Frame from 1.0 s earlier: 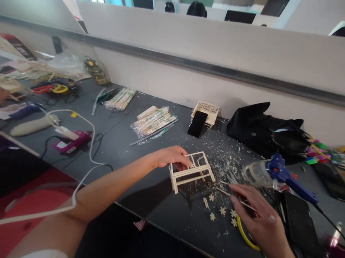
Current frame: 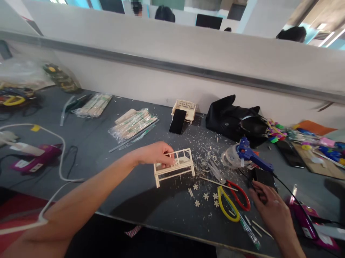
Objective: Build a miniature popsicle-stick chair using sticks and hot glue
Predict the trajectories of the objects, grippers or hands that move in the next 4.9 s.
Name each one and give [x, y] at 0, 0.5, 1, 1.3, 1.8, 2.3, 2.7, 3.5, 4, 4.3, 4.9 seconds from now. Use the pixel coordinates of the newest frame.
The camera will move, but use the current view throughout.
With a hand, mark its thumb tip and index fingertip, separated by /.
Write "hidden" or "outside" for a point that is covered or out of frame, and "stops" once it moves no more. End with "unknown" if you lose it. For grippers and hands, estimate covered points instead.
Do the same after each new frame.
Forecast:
blue hot glue gun: [250, 154] [250, 154] [232, 169] [218, 181] [203, 179] [204, 176] [203, 176] [204, 175] stops
right hand: [250, 186]/[248, 184] [255, 167]/[255, 153] unknown

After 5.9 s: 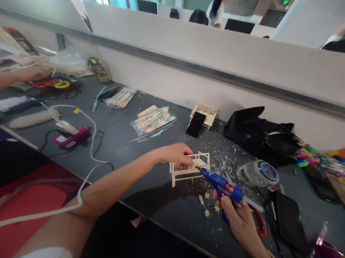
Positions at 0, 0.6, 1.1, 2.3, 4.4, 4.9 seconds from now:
blue hot glue gun: [224, 187] [222, 188] [216, 188] [215, 188] hidden [274, 171]
right hand: [221, 194]/[210, 195] [220, 196]/[209, 198] [214, 197]/[206, 196] [210, 196]/[205, 197] unknown

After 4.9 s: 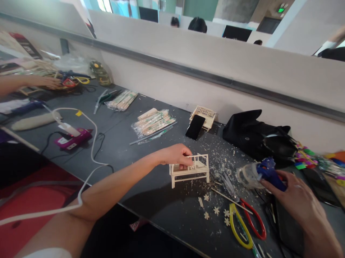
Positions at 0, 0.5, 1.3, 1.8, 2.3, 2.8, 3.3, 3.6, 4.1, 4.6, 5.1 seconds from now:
right hand: [258, 175]/[269, 173] [272, 176]/[287, 170] [255, 180]/[261, 172] [238, 181]/[244, 172] [224, 183]/[226, 174] [208, 181]/[205, 175] [202, 171]/[197, 171] stops

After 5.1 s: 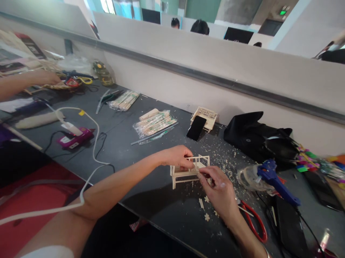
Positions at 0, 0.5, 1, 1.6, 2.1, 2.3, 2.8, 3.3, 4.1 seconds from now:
left hand: [192, 168]/[187, 168] [193, 168]/[188, 168] [193, 168]/[189, 168] [200, 166]/[188, 167] [200, 149]/[189, 164] [196, 149]/[187, 164] [193, 150]/[186, 162] [194, 153]/[188, 158] [188, 153]/[187, 162]
right hand: [201, 172]/[197, 173] [201, 173]/[197, 172] [198, 175]/[192, 174] [197, 176]/[190, 176] [208, 168]/[203, 167] [203, 164]/[200, 165] [228, 157]/[226, 171] [188, 157]/[187, 161] [198, 159]/[196, 166]

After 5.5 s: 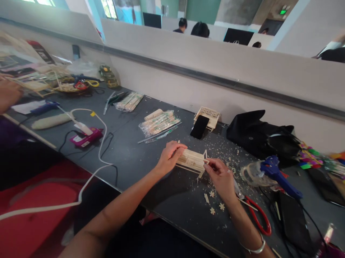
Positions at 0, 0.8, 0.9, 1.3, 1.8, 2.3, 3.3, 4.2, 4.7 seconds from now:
left hand: [182, 147]/[186, 150] [185, 172]/[186, 164] [186, 170]/[187, 164] [187, 169]/[188, 166] [187, 168]/[188, 166] [189, 169]/[188, 165] [188, 168]/[188, 165] [183, 176]/[182, 162] [174, 188]/[178, 190]
right hand: [205, 164]/[203, 161] [198, 168]/[195, 159] [194, 167]/[191, 161] [189, 167]/[189, 167] [190, 164]/[190, 167] [190, 165]/[191, 167] [190, 166]/[191, 168] [199, 175]/[196, 161] [200, 175]/[194, 175]

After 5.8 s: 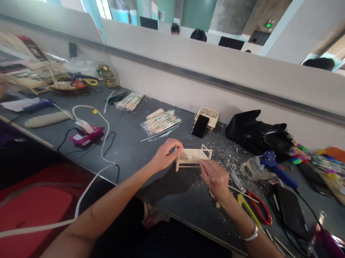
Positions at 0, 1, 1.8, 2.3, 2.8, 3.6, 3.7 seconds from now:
left hand: [182, 149]/[181, 152] [182, 140]/[182, 145] [182, 139]/[182, 145] [183, 140]/[182, 145] stops
right hand: [202, 163]/[197, 162] [195, 154]/[190, 152] [204, 163]/[201, 168] [189, 147]/[189, 146] [246, 129]/[237, 143] [196, 138]/[195, 144] [204, 136]/[203, 143]

